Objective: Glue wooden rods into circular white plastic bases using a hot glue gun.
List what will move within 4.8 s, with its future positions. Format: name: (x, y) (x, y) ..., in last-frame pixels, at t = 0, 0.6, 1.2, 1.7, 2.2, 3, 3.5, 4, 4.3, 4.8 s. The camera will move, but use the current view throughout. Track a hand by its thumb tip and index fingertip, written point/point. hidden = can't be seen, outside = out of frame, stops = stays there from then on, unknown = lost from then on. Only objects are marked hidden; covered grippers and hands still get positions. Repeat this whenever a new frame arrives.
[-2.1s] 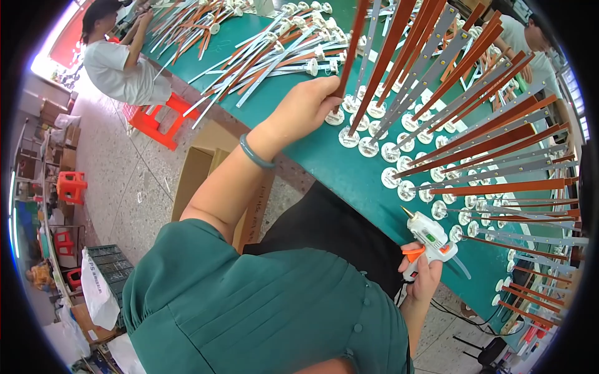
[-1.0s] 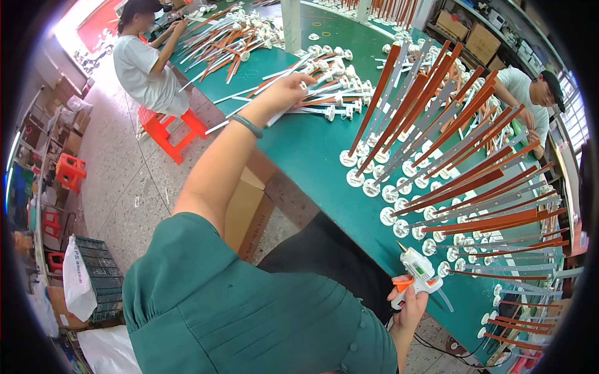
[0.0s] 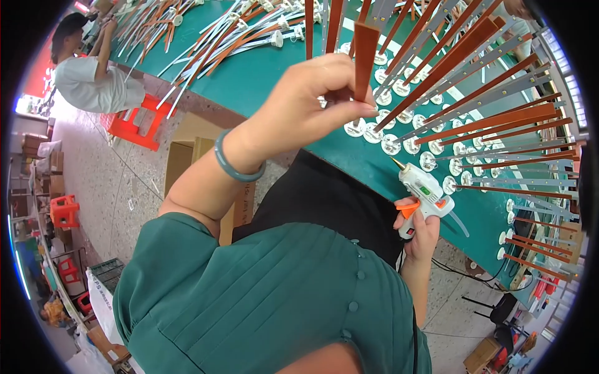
white hot glue gun with orange trigger: (424, 192) (398, 177) (393, 167) (398, 165) (404, 182) (395, 177) (399, 175) (416, 182) (421, 185) (423, 183)
brown and grey rod with round white base: (363, 70) (422, 91) (415, 83) (400, 74) (421, 91) (423, 87) (422, 91) (266, 8) (305, 0) (304, 28)
left hand: (362, 112)/(364, 106) (365, 133)/(365, 126) (365, 131)/(366, 125) (364, 131)/(361, 125) (361, 140)/(378, 132) (358, 140)/(368, 135) (359, 143)/(368, 137) (284, 39)/(287, 31) (306, 36)/(310, 28) (227, 33)/(222, 25)
right hand: (415, 210)/(411, 191) (390, 195)/(388, 180) (386, 183)/(383, 177) (392, 181)/(388, 177) (399, 201)/(395, 187) (389, 193)/(387, 184) (392, 192)/(389, 188) (410, 202)/(403, 190) (414, 203)/(408, 189) (416, 201)/(413, 184)

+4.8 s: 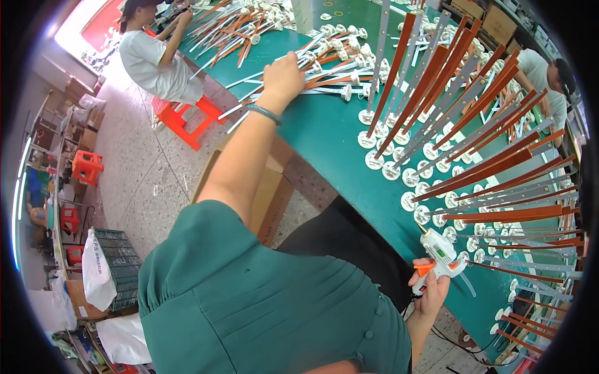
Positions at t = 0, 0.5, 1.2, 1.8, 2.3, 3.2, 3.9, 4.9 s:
white hot glue gun with orange trigger: (440, 254) (441, 256) (425, 253) (414, 235) (413, 234) (424, 244) (416, 236) (436, 249)
brown and grey rod with round white base: (279, 79) (255, 38) (443, 169) (450, 161) (454, 157) (415, 154) (457, 171) (351, 85)
left hand: (301, 70)/(298, 61) (265, 39)/(275, 25) (404, 191)/(401, 184) (398, 193)/(398, 189) (400, 195)/(397, 191) (395, 196)/(400, 193) (396, 203)/(406, 201) (349, 108)/(347, 104)
right hand: (430, 270)/(431, 254) (431, 272)/(430, 254) (411, 268)/(415, 254) (405, 249)/(404, 239) (403, 248)/(404, 241) (413, 258)/(411, 248) (408, 249)/(407, 244) (426, 265)/(424, 249)

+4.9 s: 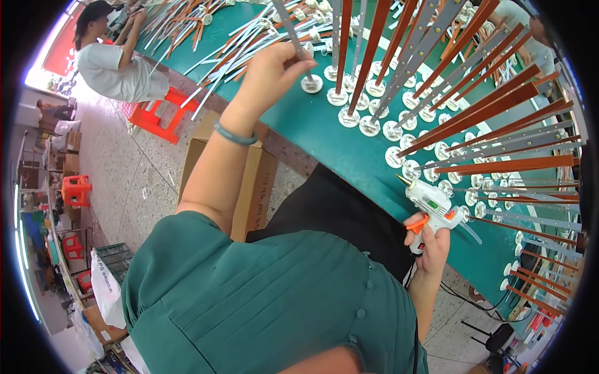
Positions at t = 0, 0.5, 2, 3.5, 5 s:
white hot glue gun with orange trigger: (432, 206) (438, 209) (443, 210) (418, 206) (432, 210)
brown and grey rod with round white base: (292, 33) (312, 18) (314, 46) stops
brown and grey rod with round white base: hidden hidden (140, 78) (428, 106) (433, 124)
left hand: (311, 66)/(309, 62) (306, 70)/(314, 51) (121, 32)/(115, 28) (374, 167)/(370, 160) (368, 164)/(372, 155)
right hand: (424, 225)/(419, 207) (428, 226)/(426, 209) (432, 228)/(427, 209) (407, 225)/(405, 210) (421, 227)/(422, 207)

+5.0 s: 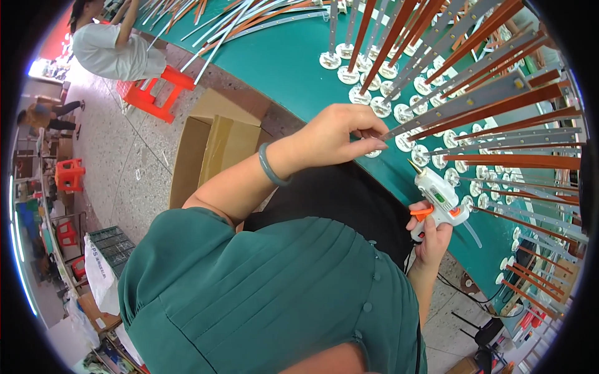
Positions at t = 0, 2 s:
white hot glue gun with orange trigger: (438, 197) (455, 219)
brown and grey rod with round white base: (333, 26) (287, 11)
brown and grey rod with round white base: (449, 110) (457, 128)
left hand: (379, 146)/(384, 136) (307, 42)/(307, 37)
right hand: (427, 214)/(428, 194) (454, 231)/(450, 232)

